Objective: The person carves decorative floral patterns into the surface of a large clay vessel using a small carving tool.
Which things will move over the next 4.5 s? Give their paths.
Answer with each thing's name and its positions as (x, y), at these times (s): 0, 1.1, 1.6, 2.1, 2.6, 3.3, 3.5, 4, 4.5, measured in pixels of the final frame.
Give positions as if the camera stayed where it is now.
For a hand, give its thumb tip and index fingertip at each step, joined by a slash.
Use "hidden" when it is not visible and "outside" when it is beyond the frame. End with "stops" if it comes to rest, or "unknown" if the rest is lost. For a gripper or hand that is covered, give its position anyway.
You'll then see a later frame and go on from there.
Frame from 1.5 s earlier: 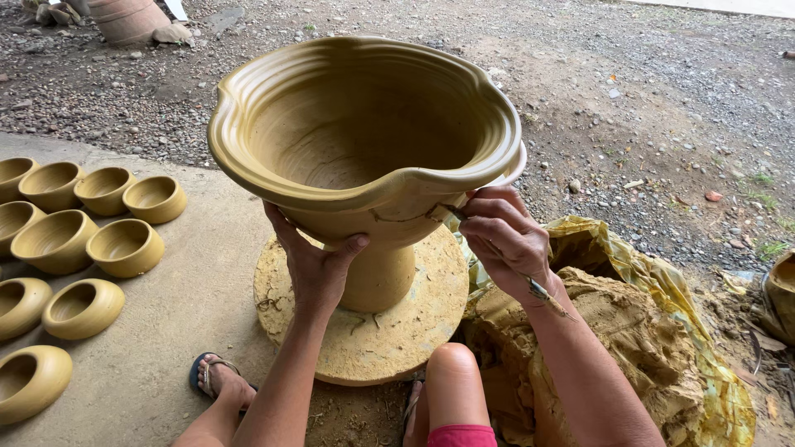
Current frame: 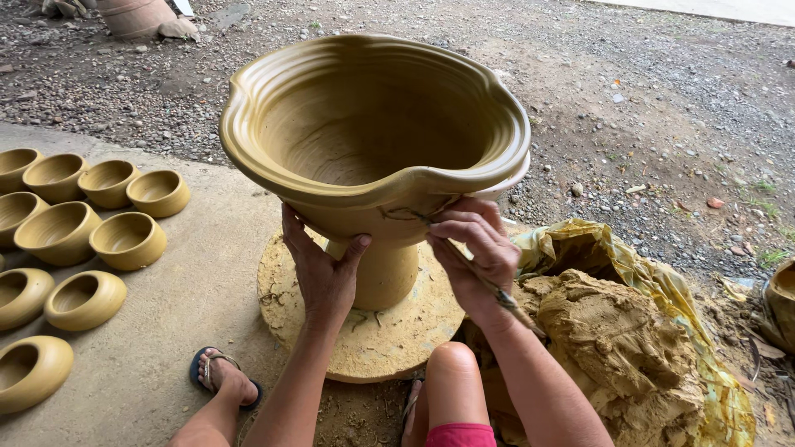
thin carving tool: (482, 278) (467, 283) (463, 285) (454, 291) (449, 294) (410, 348) (437, 360) (436, 296) (423, 294)
left hand: (373, 238)/(284, 199) (376, 242)/(281, 207) (375, 240)/(279, 200) (377, 239)/(278, 201) (378, 240)/(280, 201) (352, 285)/(334, 267) (310, 260)/(323, 258) (371, 246)/(283, 199) (373, 243)/(285, 202)
right hand: (426, 232)/(432, 228) (446, 239)/(457, 241) (443, 234)/(448, 241) (432, 238)/(439, 246) (426, 237)/(434, 244) (371, 303)/(379, 306) (390, 297)/(391, 307) (421, 253)/(429, 257) (413, 252)/(422, 259)

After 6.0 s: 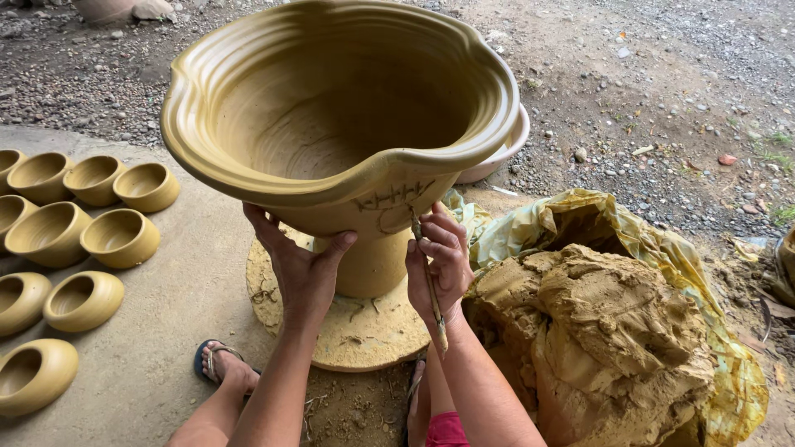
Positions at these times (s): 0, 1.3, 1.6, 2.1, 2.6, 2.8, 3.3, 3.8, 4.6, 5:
thin carving tool: (430, 282) (398, 357) (448, 313) (429, 285) (428, 284) (435, 281) (473, 286) (434, 279) (463, 282) (447, 286)
left hand: (359, 238)/(245, 197) (350, 289)/(364, 302) (327, 259)/(266, 235) (326, 233)/(255, 201) (318, 233)/(250, 200) (317, 233)/(249, 198) (314, 233)/(247, 196) (310, 231)/(249, 194) stops
right hand: (415, 238)/(423, 244) (367, 323)/(373, 322) (416, 271)/(427, 268) (398, 240)/(409, 239) (397, 242)/(408, 243) (403, 244)/(414, 245) (440, 237)/(447, 238) (397, 234)/(411, 232) (431, 240)/(442, 239) (399, 237)/(410, 234)

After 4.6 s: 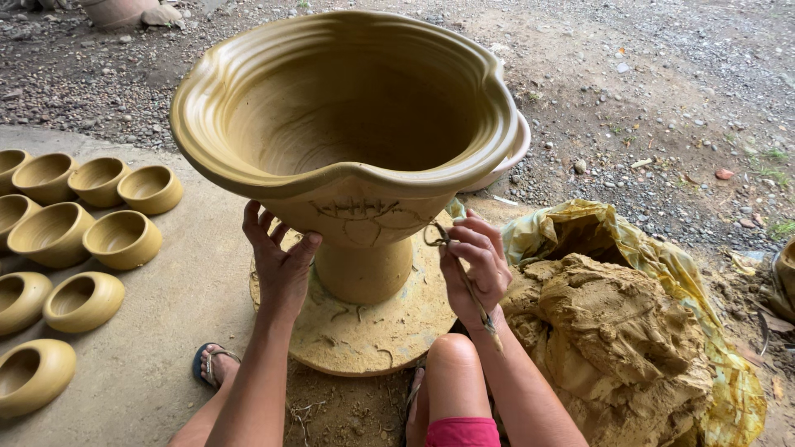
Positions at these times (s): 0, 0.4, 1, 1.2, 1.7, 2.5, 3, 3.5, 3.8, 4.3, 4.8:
thin carving tool: (470, 288) (455, 291) (509, 260) (537, 257) (472, 284) (444, 295) (447, 295) (445, 294) (446, 301) (434, 302) (434, 305)
left hand: (320, 233)/(255, 195) (318, 234)/(258, 196) (311, 232)/(250, 198) (310, 232)/(251, 197) (313, 235)/(258, 197) (318, 236)/(255, 200) (325, 237)/(256, 201) (329, 239)/(258, 203) (334, 238)/(253, 202) (345, 241)/(261, 200) (354, 240)/(269, 202)
right hand: (439, 246)/(449, 245) (409, 242)/(420, 239) (453, 219)/(462, 218) (486, 206)/(495, 207) (427, 226)/(434, 228) (409, 248)/(421, 247) (413, 248)/(424, 247) (411, 248)/(422, 248) (414, 253)/(425, 254) (406, 255)/(417, 259) (405, 258)/(417, 261)

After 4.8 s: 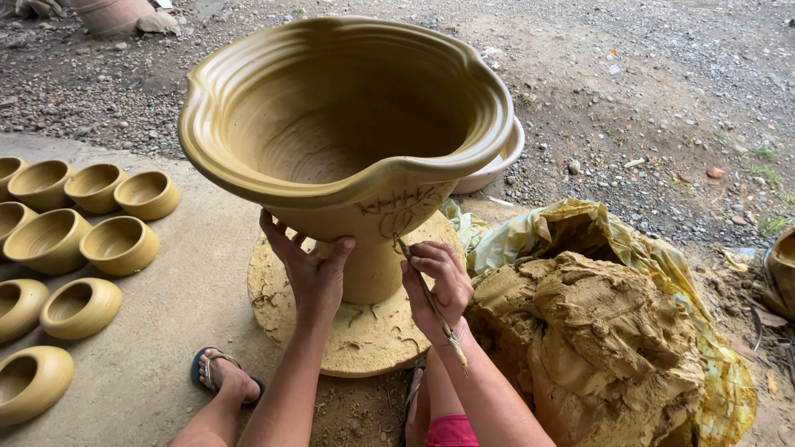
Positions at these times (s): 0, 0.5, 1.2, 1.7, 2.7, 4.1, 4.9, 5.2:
thin carving tool: (432, 303) (434, 304) (431, 296) (420, 300) (434, 291) (448, 298) (405, 354) (469, 337)
left hand: (353, 241)/(267, 205) (335, 235)/(259, 207) (358, 240)/(253, 202) (376, 238)/(265, 206) (376, 241)/(270, 211) (371, 241)/(263, 211) (337, 279)/(324, 266) (317, 250)/(268, 236)
right hand: (403, 257)/(414, 260) (410, 263)/(421, 261) (416, 246)/(426, 248) (412, 250)/(419, 255) (419, 240)/(431, 242) (427, 247)/(434, 253) (366, 301)/(372, 304) (414, 270)/(420, 279)

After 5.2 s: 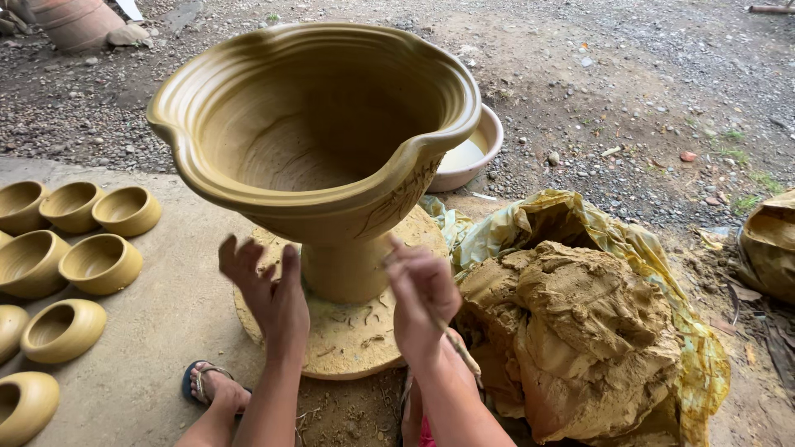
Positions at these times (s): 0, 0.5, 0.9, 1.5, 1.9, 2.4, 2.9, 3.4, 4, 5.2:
thin carving tool: (445, 328) (423, 289) (368, 304) (418, 284) (399, 298) (367, 348) (419, 345) (471, 331) (474, 318) (385, 275)
left hand: (294, 252)/(243, 240) (336, 236)/(243, 211) (340, 239)/(246, 213) (338, 238)/(244, 212) (330, 236)/(241, 208) (317, 305)/(329, 302) (319, 278)/(272, 257) (296, 240)/(236, 216) (318, 254)/(236, 231) (311, 242)/(223, 224)
right hand: (387, 265)/(394, 274) (402, 228)/(407, 238) (354, 235)/(362, 249) (399, 225)/(407, 231) (371, 234)/(377, 241) (331, 321)/(338, 316) (377, 304)/(382, 308) (439, 287)/(445, 280) (443, 276)/(451, 268) (350, 236)/(361, 235)

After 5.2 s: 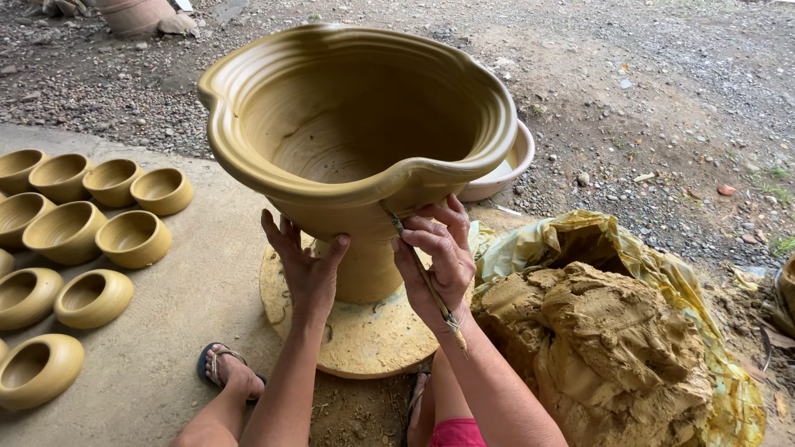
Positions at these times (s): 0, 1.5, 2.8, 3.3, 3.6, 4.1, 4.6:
thin carving tool: (426, 278) (465, 264) (446, 348) (451, 295) (445, 288) (434, 282) (426, 295)
left hand: (348, 238)/(263, 212) (346, 240)/(265, 209) (381, 286)/(393, 279) (346, 239)/(273, 208) stops
right hand: (395, 236)/(407, 237) (425, 236)/(432, 231) (406, 309)/(410, 309) (427, 252)/(437, 251) (424, 246)/(436, 247) (416, 246)/(427, 248) (407, 260)/(417, 262)

